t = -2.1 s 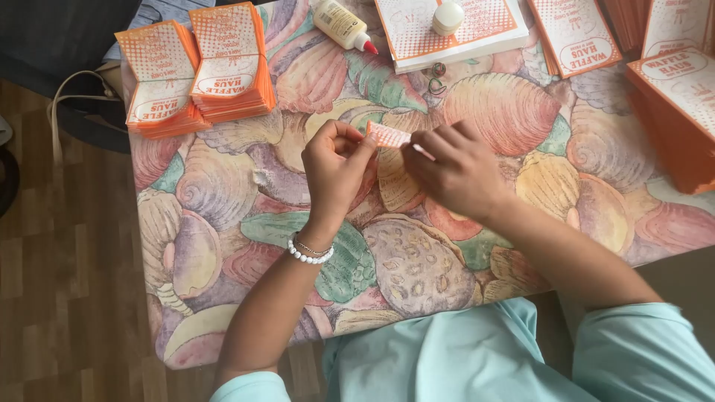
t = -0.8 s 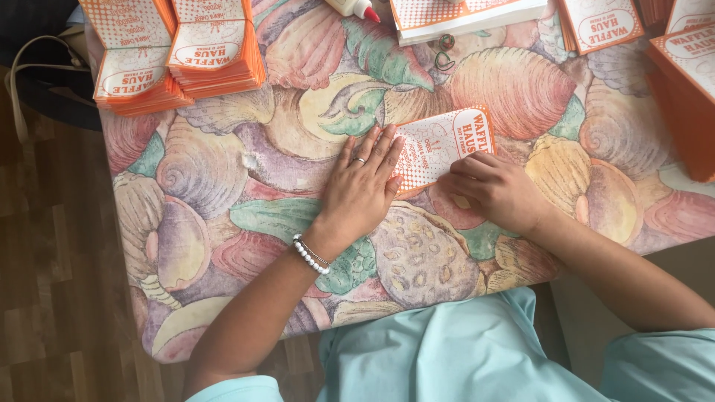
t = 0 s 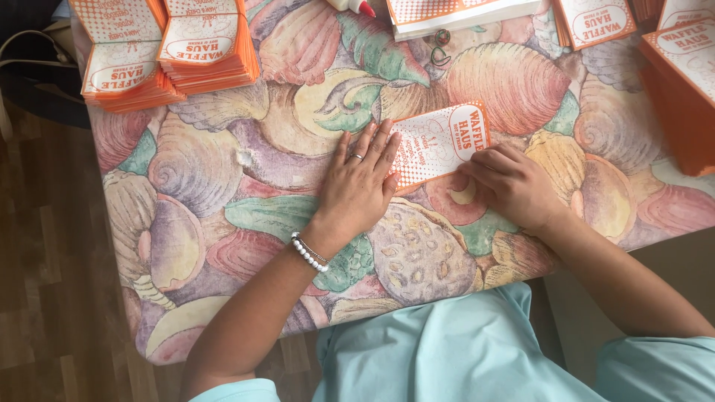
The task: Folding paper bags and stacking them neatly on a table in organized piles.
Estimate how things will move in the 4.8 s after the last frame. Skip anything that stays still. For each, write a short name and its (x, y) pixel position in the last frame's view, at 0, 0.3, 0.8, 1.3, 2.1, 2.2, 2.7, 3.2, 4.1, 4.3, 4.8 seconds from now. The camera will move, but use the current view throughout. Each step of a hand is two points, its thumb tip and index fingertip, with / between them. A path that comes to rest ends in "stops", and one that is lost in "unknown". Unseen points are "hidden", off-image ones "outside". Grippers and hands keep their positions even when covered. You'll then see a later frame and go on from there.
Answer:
right hand: (467, 174)/(464, 170) (468, 172)/(465, 169) (471, 169)/(466, 169) (471, 169)/(466, 169) (437, 122)/(435, 123) (471, 111)/(468, 110) (462, 181)/(457, 179) (429, 147)/(406, 126) (481, 186)/(473, 181) (487, 172)/(482, 174) (460, 127)/(443, 119)

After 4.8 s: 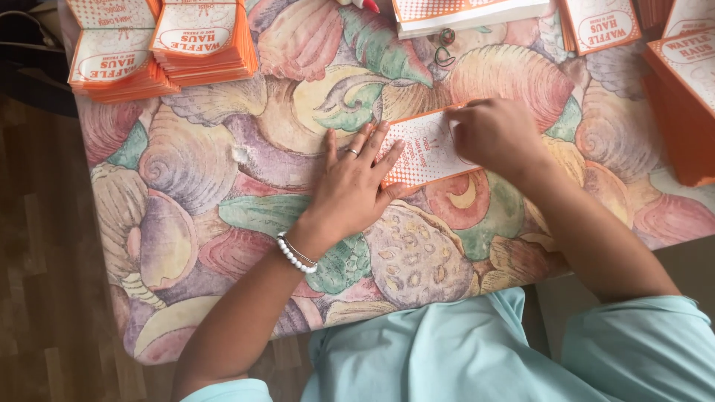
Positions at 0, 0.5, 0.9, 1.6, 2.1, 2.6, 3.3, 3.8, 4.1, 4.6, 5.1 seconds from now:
orange and white paper bag: (430, 147) (443, 140) (476, 127) (420, 115) (376, 24) (474, 134) (485, 147) stops
orange and white paper bag: hidden hidden hidden (504, 117) (456, 133) (456, 133) hidden hidden hidden hidden hidden
orange and white paper bag: (689, 65) (689, 65) (689, 65) (689, 65) (689, 65) (689, 65) (706, 71) (585, 69) (485, 68) (666, 79) (698, 98)
thick stack of orange paper bags: (685, 109) (685, 109) (685, 109) (685, 109) (685, 109) (685, 109) (685, 109) (685, 109) (685, 109) (685, 109) (687, 128)
left hand: (406, 185)/(402, 145) (406, 178)/(403, 164) (415, 98)/(415, 100) (374, 93)/(373, 92) (304, 52)/(299, 31) (383, 117)/(412, 120) (446, 168)/(447, 130) (465, 144)/(464, 100) (476, 118)/(487, 94) (600, 93)/(590, 107) (714, 108)/(671, 137)
right hand: (463, 131)/(446, 122) (497, 115)/(488, 89) (483, 112)/(493, 85) (534, 93)/(537, 80) (515, 116)/(487, 89) (565, 57)/(601, 20) (696, 106)/(700, 116) (511, 128)/(497, 118) (464, 168)/(474, 137) outside (704, 110)/outside

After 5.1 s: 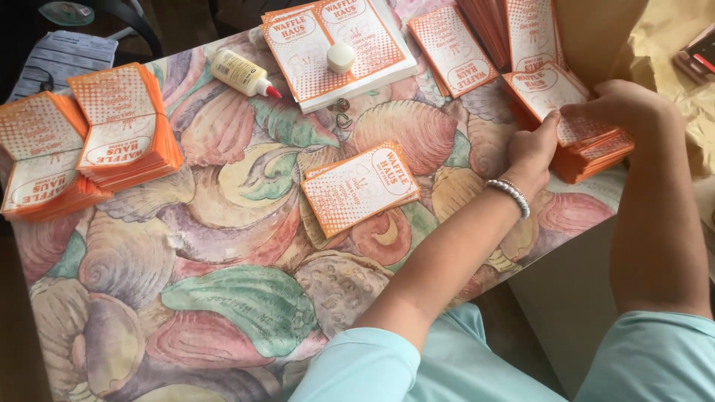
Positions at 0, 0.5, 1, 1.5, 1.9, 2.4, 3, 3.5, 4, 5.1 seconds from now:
thick stack of orange paper bags: (567, 125) (565, 126) (569, 121) (594, 75) (555, 63) (535, 95) (504, 136) (512, 85) (500, 15) (483, 40)
orange and white paper bag: (452, 50) (452, 50) (452, 50) (452, 50) (452, 50) (452, 50) (452, 50) (452, 50) (452, 50) (409, 23)
left hand: (558, 111)/(545, 137) (550, 146)/(553, 144) (551, 146)/(541, 138) (552, 131)/(491, 107) (511, 137)/(442, 85) (481, 117)/(470, 91) (470, 166)/(445, 89) (476, 80)/(472, 61) outside/(461, 9) outside
right hand: (560, 112)/(591, 124) (551, 119)/(577, 130) (560, 118)/(573, 128) (580, 99)/(597, 68) (544, 90)/(557, 65) (618, 143)/(589, 74) (506, 169)/(514, 131) (521, 114)/(546, 141) (522, 53)/(514, 46) (490, 71)/(493, 68)

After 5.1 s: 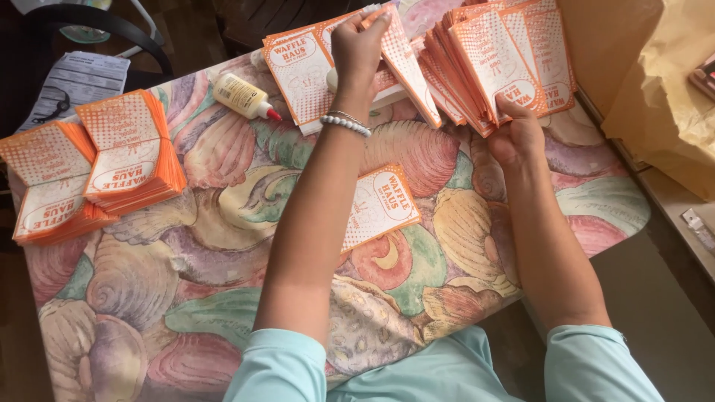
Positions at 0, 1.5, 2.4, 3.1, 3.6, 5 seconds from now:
thick stack of orange paper bags: (487, 67) (447, 114) stops
orange and white paper bag: (404, 65) (209, 244) (284, 260) (288, 285) (270, 269) (272, 267)
left hand: (390, 18)/(389, 10) (236, 152)/(226, 137) (269, 226)/(255, 214) (259, 238)/(265, 225) (246, 227)/(254, 218) (246, 226)/(236, 229)
right hand: (495, 96)/(499, 92) (409, 143)/(431, 115) (350, 217)/(346, 195) (350, 204)/(347, 203) (347, 187)/(344, 189) (386, 185)/(374, 132)

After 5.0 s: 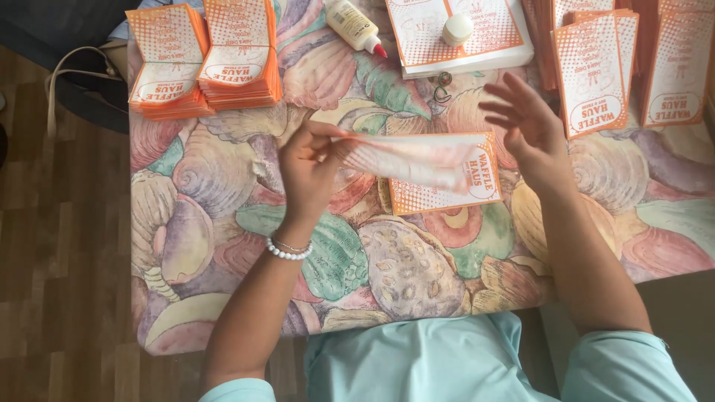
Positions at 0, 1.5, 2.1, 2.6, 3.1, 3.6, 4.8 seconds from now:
orange and white paper bag: (408, 159) (352, 92) (436, 156) (357, 85) (456, 187) (450, 200) (450, 200)
orange and white paper bag: hidden hidden hidden (451, 176) (440, 156) (440, 156) hidden
orange and white paper bag: hidden hidden hidden hidden (593, 59) (475, 131) (320, 86)
left hand: (355, 137)/(345, 136) (293, 105)/(300, 104) (372, 141)/(376, 140) (293, 112)/(286, 87) (394, 191)/(412, 192) (388, 155)/(380, 109) (273, 104)/(269, 94)
right hand: (504, 131)/(502, 77) (523, 142)/(509, 95) (474, 137)/(491, 131) (491, 152)/(474, 153) (555, 106)/(584, 110) (509, 144)/(521, 133) (495, 174)/(465, 151)

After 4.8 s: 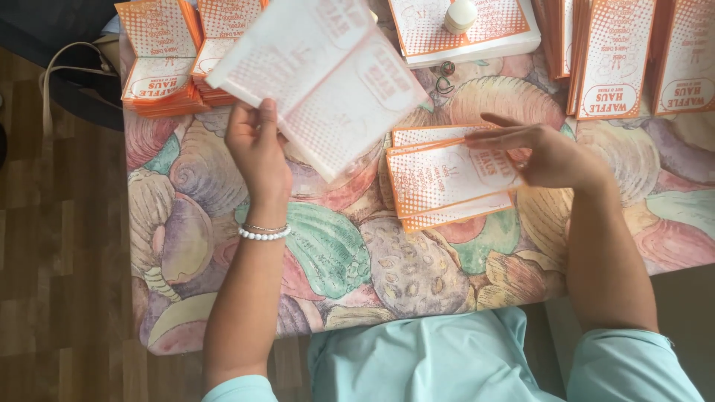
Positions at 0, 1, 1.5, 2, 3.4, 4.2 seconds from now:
orange and white paper bag: (318, 80) (301, 79) (369, 91) (445, 179) hidden hidden
orange and white paper bag: (452, 175) (452, 209) (452, 209) hidden hidden hidden
orange and white paper bag: hidden hidden (617, 51) (615, 46) (437, 165) (425, 150)
left hand: (270, 100)/(266, 89) (257, 96)/(258, 108) (305, 112)/(300, 91) (383, 173)/(404, 182) (374, 146)/(376, 135) (372, 141)/(372, 145)
right hand: (501, 168)/(470, 145) (503, 133)/(506, 117) (542, 101)/(547, 77) (603, 91)/(591, 112) (505, 136)/(517, 128) (472, 131)/(490, 113)

